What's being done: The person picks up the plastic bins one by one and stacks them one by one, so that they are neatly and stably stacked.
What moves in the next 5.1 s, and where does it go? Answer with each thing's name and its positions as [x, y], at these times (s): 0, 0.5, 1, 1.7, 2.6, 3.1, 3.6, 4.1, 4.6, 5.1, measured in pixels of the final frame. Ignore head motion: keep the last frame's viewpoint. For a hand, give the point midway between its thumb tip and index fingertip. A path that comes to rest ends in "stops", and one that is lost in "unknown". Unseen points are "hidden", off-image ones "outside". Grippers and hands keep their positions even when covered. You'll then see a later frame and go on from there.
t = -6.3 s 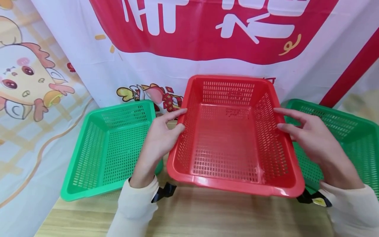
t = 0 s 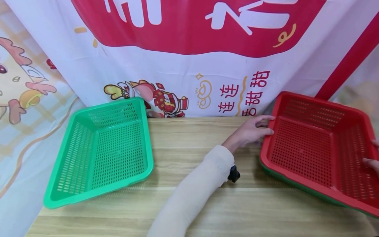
red plastic basket: [320, 153] [307, 155] [293, 157] [258, 152] [227, 145] stops
green plastic basket: [308, 190] [294, 198] [283, 202] hidden hidden hidden hidden hidden hidden hidden
left hand: [271, 125] [260, 129] [244, 133] [211, 136] [182, 136] [180, 135] [180, 135] [182, 135] [182, 134] [174, 137]

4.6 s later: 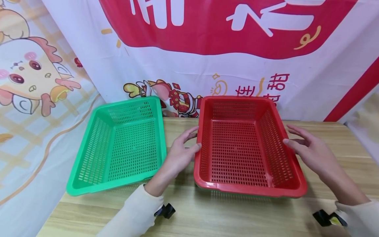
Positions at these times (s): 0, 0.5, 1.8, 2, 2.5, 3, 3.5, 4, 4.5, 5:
left hand: [197, 134] [191, 136] [131, 142] [117, 145] [92, 148] [79, 150] [79, 154] stops
right hand: [281, 131] [272, 132] [181, 136] [172, 136] [157, 134] [154, 135] [155, 137] stops

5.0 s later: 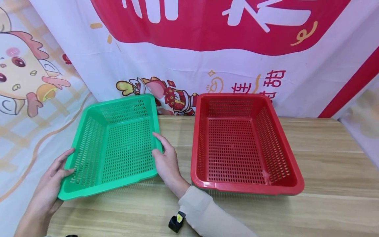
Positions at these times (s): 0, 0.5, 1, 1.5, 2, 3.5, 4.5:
green plastic basket: [114, 145] [114, 144] [115, 145] [114, 146] [111, 147] [147, 135] [212, 126]
left hand: [72, 157] [72, 157] [72, 157] [68, 157] [61, 158] [87, 143] [153, 128]
right hand: [151, 139] [151, 139] [153, 139] [153, 140] [153, 142] [197, 132] [265, 130]

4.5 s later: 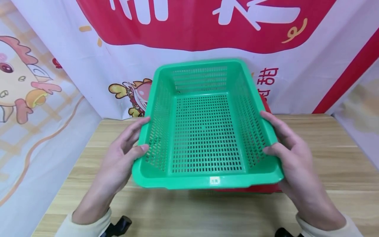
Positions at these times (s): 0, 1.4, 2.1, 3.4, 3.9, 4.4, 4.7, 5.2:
green plastic basket: [205, 126] [239, 132] [237, 136] [237, 137] [237, 137] [237, 138] [238, 138] hidden
left hand: [146, 131] [189, 136] [189, 139] stops
right hand: [259, 128] [290, 137] [286, 139] [286, 142] stops

